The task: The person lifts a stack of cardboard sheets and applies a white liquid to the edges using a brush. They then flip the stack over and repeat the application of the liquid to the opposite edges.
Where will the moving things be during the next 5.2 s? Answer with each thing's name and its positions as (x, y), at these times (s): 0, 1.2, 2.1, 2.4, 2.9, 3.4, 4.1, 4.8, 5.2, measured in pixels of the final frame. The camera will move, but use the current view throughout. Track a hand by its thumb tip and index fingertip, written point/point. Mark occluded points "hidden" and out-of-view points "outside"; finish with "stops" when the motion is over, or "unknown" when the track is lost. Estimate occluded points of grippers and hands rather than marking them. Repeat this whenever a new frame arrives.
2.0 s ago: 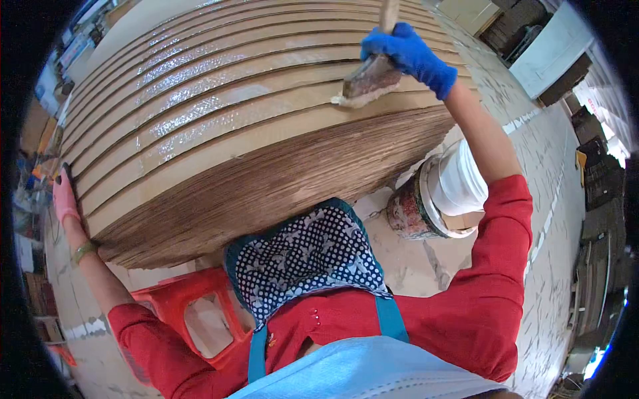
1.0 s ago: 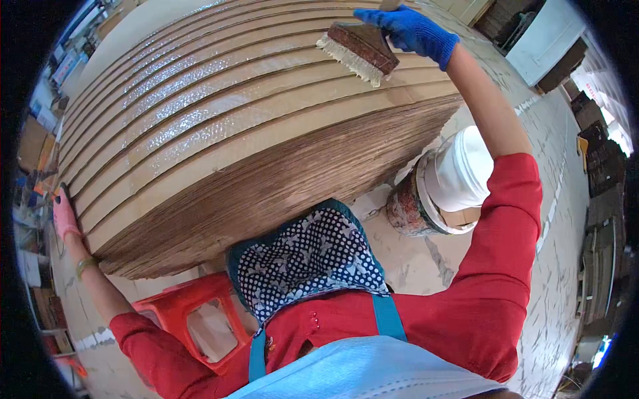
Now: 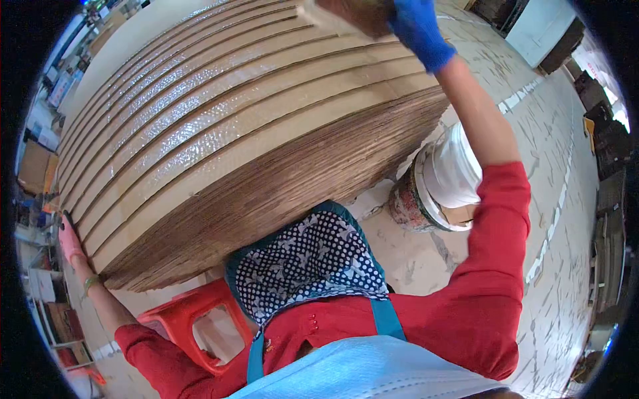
wide wooden-handled brush: (354, 15) (344, 30) (351, 113) (253, 170) (210, 122) (197, 99) (128, 221) (117, 244) (123, 248)
right hand: (369, 4)/(367, 7) (351, 1)/(354, 3) (376, 90)/(372, 96) (268, 158)/(276, 163) (215, 110)/(221, 113) (200, 84)/(208, 95) (131, 216)/(133, 215) (117, 238)/(118, 238) (120, 239)/(120, 236)

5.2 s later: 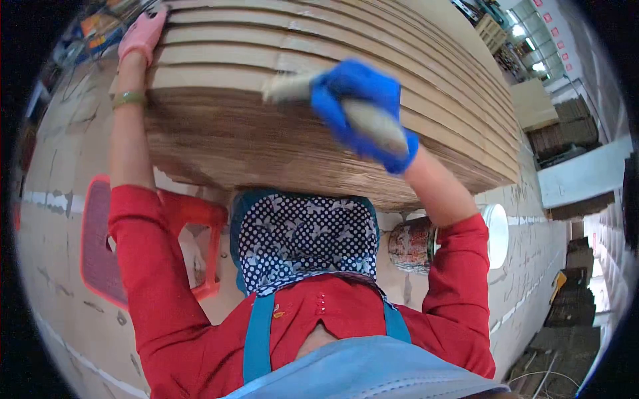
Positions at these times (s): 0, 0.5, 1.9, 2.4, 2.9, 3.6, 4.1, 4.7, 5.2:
wide wooden-handled brush: (312, 88) (393, 42) (490, 107) (487, 188) (470, 262) (467, 275) (473, 273) hidden hidden
fanned stack of cardboard sheets: (334, 35) (334, 35) (334, 35) (334, 35) (334, 35) (334, 35) (334, 35) (358, 39) (349, 44)
left hand: (163, 10)/(144, 14) (162, 8)/(145, 15) (153, 10)/(137, 20) (157, 9)/(139, 18) (149, 11)/(127, 26) (125, 27)/(128, 38) (111, 45)/(113, 51) (121, 45)/(99, 65) (100, 40)/(106, 48)
right hand: (328, 80)/(332, 78) (409, 14)/(408, 20) (513, 98)/(508, 101) (525, 120)/(520, 121) (482, 253)/(479, 254) (481, 265)/(480, 265) (494, 278)/(500, 274) (518, 173)/(516, 175) (516, 166)/(515, 173)

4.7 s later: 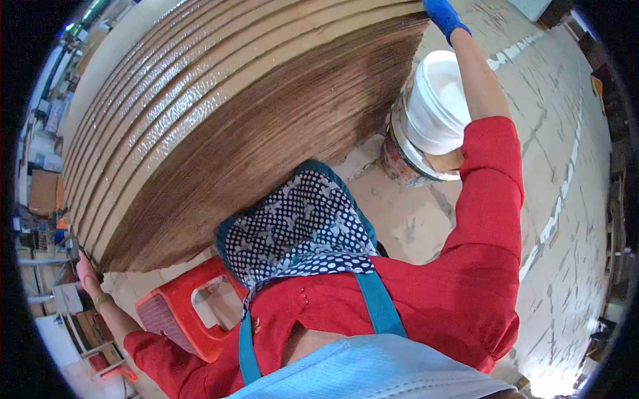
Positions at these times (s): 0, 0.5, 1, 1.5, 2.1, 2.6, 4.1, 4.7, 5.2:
fanned stack of cardboard sheets: (180, 65) (160, 84) (143, 68) (192, 72) (188, 81) (174, 104) (133, 114) (181, 84) (177, 78)
left hand: (79, 246)/(83, 261) (70, 256)/(76, 253) (64, 266)/(61, 262) (78, 251)/(78, 259) (74, 245)/(73, 246) (76, 242)/(78, 249) (83, 252)/(84, 257) (79, 262)/(76, 263) (75, 254)/(79, 261)
right hand: outside/(430, 2) outside/(427, 0) outside outside outside outside outside outside outside

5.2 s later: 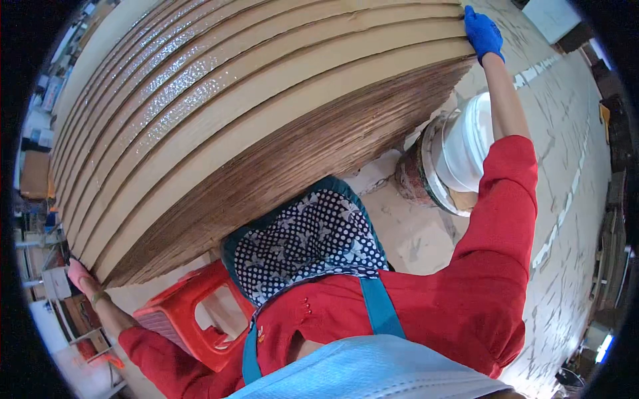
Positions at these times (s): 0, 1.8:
fanned stack of cardboard sheets: (195, 75) (205, 43)

